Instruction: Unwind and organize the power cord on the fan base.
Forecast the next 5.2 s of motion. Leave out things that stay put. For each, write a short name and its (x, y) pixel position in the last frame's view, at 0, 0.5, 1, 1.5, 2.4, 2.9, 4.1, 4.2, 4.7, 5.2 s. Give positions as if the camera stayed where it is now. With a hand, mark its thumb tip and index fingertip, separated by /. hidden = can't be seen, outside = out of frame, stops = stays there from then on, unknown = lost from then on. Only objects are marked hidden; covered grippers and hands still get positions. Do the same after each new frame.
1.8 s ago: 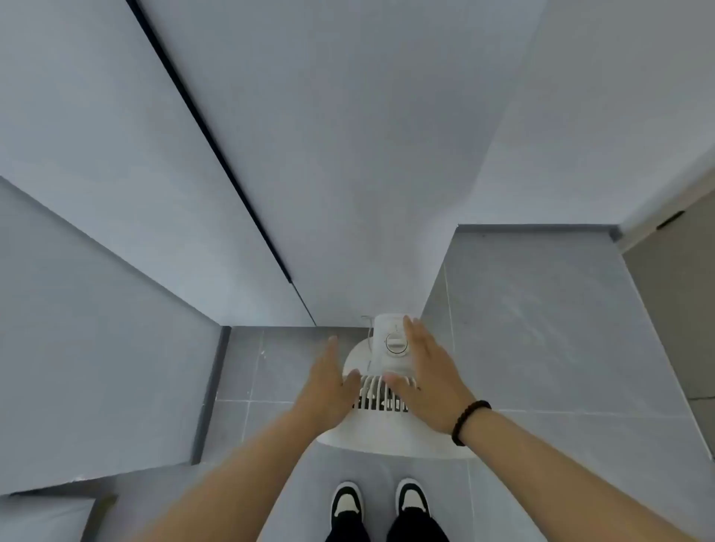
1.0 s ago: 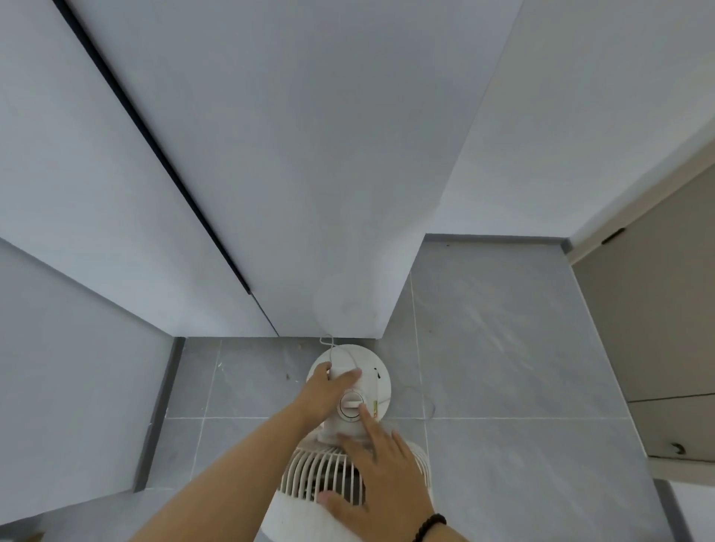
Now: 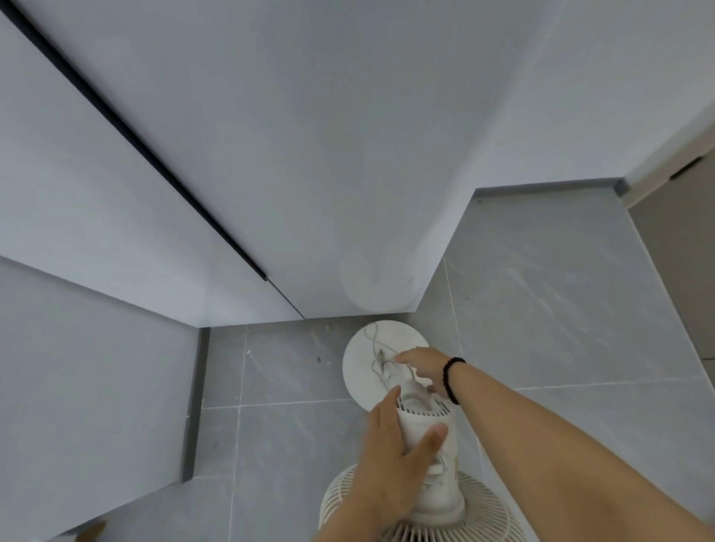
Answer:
white pedestal fan: (430, 486) (423, 473) (415, 467) (409, 472) stops
white power cord with plug: (378, 352) (372, 338) (351, 378) (382, 406) (482, 400) (439, 492) outside outside outside hidden
left hand: (441, 422)/(396, 382) (440, 398)/(394, 359) (373, 373)/(395, 372) (318, 345)/(364, 360) (427, 223)/(543, 323) unknown
right hand: (392, 361)/(398, 363) (391, 345)/(392, 352) (385, 351)/(380, 369) (410, 395)/(397, 413) unknown

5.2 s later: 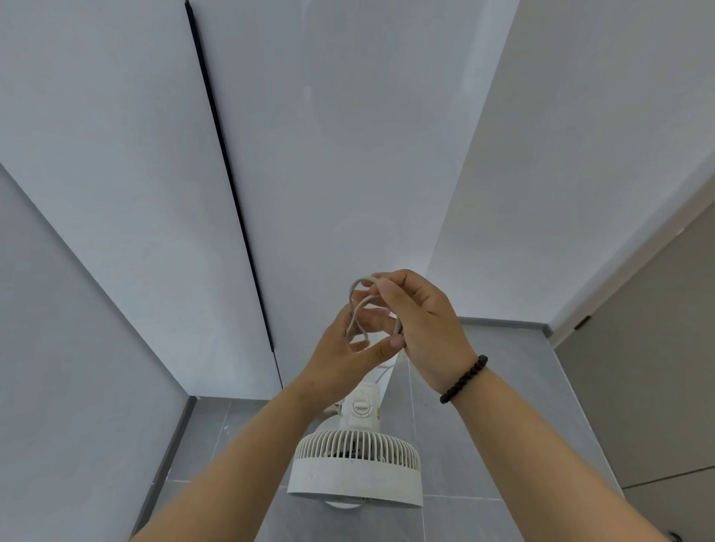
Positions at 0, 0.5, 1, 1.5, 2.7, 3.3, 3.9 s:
white power cord with plug: (369, 310) (377, 320) (367, 350) (363, 354) (409, 406) (377, 406) (422, 467)
left hand: (404, 336)/(388, 306) (410, 339)/(396, 355) (347, 314)/(340, 323) (377, 321)/(377, 316) (398, 421)/(393, 406) (379, 425)/(377, 403) (329, 430)/(320, 460)
right hand: (378, 283)/(367, 292) (382, 262)/(380, 287) (366, 323)/(392, 303) (330, 377)/(343, 372) (416, 347)/(416, 365) (367, 429)/(378, 422) (393, 443)/(407, 468)

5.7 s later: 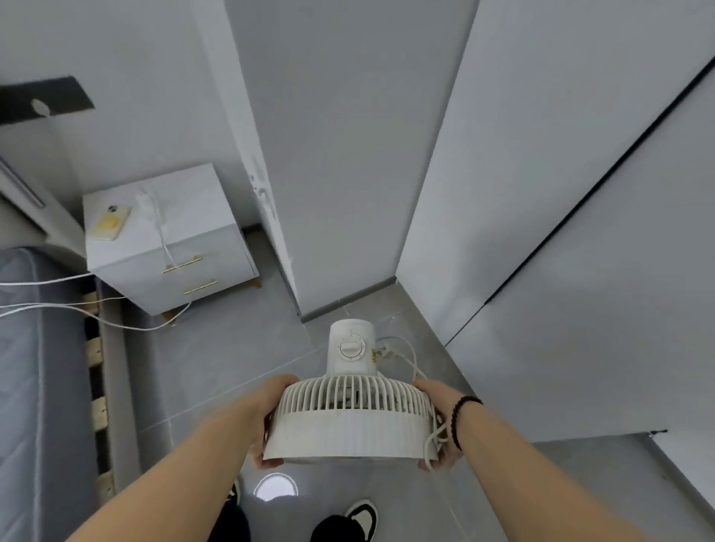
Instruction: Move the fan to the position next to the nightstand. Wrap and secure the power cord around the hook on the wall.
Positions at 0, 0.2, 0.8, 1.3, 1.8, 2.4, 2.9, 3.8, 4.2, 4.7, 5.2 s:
white pedestal fan: (351, 383) (306, 371) (191, 310) (174, 257) (189, 235) (203, 244) (207, 255) (204, 267) stops
white power cord with plug: (431, 419) (385, 400) (258, 331) (226, 248) (228, 203) (227, 199) (248, 213) (194, 178) (120, 190) (74, 215) (68, 246)
left hand: (309, 392)/(302, 412) (257, 386)/(252, 409) (136, 321)/(138, 351) (128, 263)/(135, 291) (152, 241)/(142, 238) (176, 232)/(183, 250) (210, 210)/(214, 217) (200, 221)/(197, 225) (139, 201)/(138, 210) (86, 219)/(86, 219) (89, 226)/(92, 238)
right hand: (404, 392)/(416, 404) (359, 378)/(370, 390) (247, 316)/(244, 318) (212, 243)/(214, 240) (226, 212)/(225, 205) (224, 206)/(230, 207) (246, 221)/(249, 219) (185, 175)/(189, 184) (116, 194)/(126, 198) (68, 221)/(52, 226) (42, 248)/(41, 245)

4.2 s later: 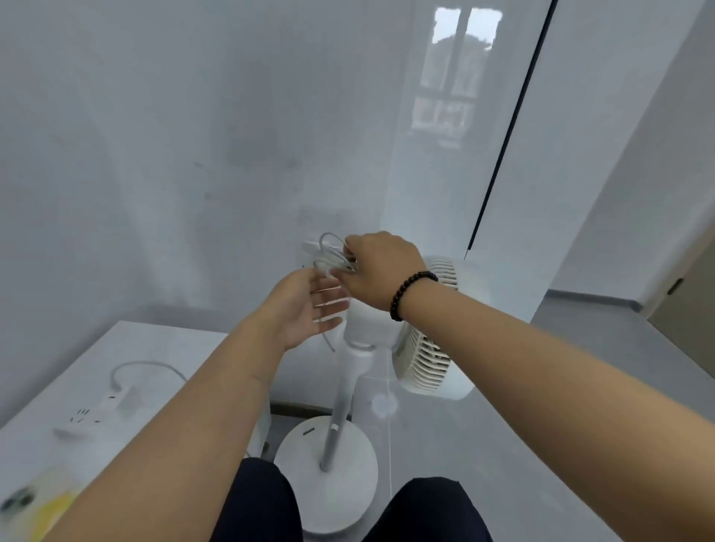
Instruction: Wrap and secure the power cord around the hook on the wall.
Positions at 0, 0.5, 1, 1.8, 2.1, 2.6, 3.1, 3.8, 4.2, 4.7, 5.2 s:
white power cord with plug: (333, 257) (334, 318) (318, 412) (349, 487) (362, 405) (327, 218) (324, 188) (313, 228) (310, 219) (322, 218) (316, 216)
left hand: (330, 275)/(341, 285) (322, 332)/(337, 321) (279, 378)/(308, 384) (313, 387)/(324, 383) (306, 346)/(317, 338) (295, 298)/(292, 280) (307, 297)/(319, 298) (303, 281)/(315, 282) (304, 283)/(314, 279) (310, 286)/(320, 281) (310, 283)/(317, 277)
right hand: (334, 264)/(349, 261) (328, 339)/(336, 354) (302, 453)/(290, 452) (319, 536)/(311, 509) (334, 427)/(353, 428) (309, 220)/(332, 235) (306, 179)/(310, 190) (291, 232)/(302, 232) (285, 207)/(305, 221) (303, 203)/(305, 209) (298, 210)/(302, 211)

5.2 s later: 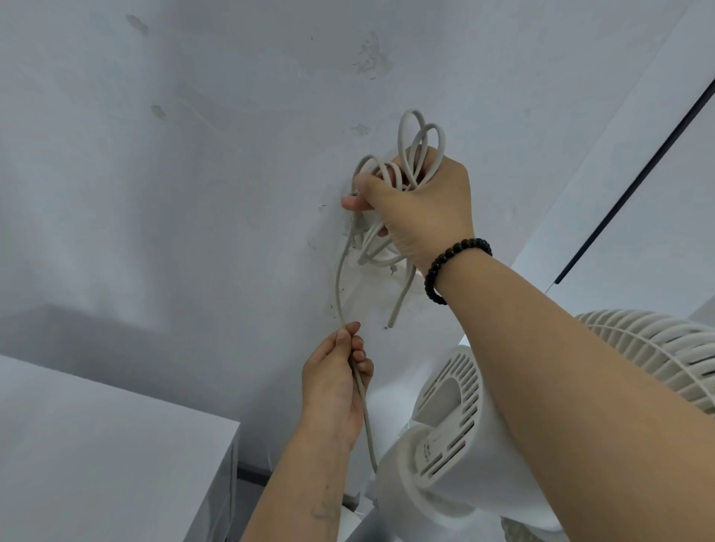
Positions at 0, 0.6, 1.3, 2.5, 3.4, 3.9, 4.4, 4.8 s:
white power cord with plug: (393, 201) (428, 194) (465, 276) (415, 269) (429, 278) (409, 254) (407, 268) (399, 289)
left hand: (347, 333)/(363, 324) (379, 334)/(395, 330) (390, 329)/(388, 327) (460, 346)/(467, 333) (386, 320)/(385, 311) (369, 334)/(383, 338) (374, 341)/(396, 350) (378, 340)/(401, 348)
right hand: (363, 181)/(372, 184) (413, 161)/(426, 179) (500, 306)/(502, 313) (435, 284)/(421, 253) (429, 275)/(441, 286) (450, 233)/(466, 251) (451, 284)/(458, 285) (416, 314)/(424, 329)

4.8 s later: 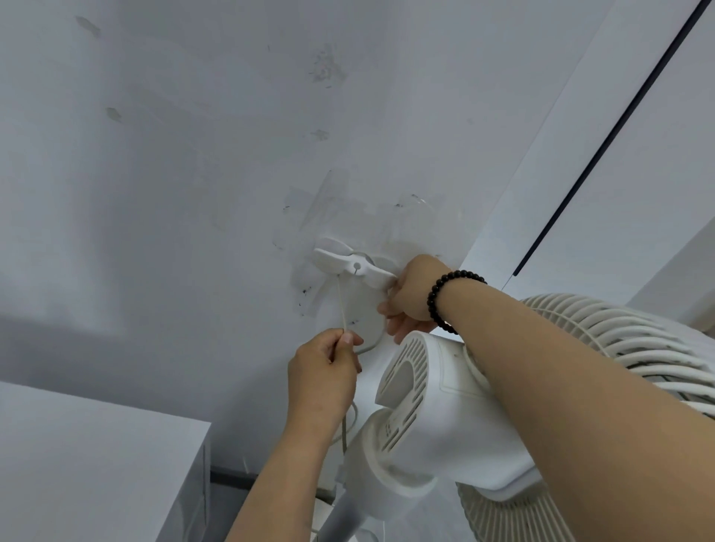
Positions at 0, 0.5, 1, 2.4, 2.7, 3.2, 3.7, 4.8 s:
white power cord with plug: (363, 285) (354, 301) (363, 323) (348, 316) (344, 286) (344, 270) (346, 264) (353, 265)
left hand: (344, 334)/(366, 340) (338, 333)/(348, 327) (374, 350)/(375, 355) (329, 300)/(319, 268) (325, 287)/(322, 267) (321, 276)/(324, 256) (311, 285)/(323, 248) (304, 283)/(318, 247)
right hand: (380, 308)/(387, 322) (354, 334)/(347, 319) (371, 323)/(370, 328) (343, 328)/(351, 337) (352, 274)/(352, 304) (366, 250)/(377, 275) (377, 251)/(383, 277) (390, 268)/(397, 284)

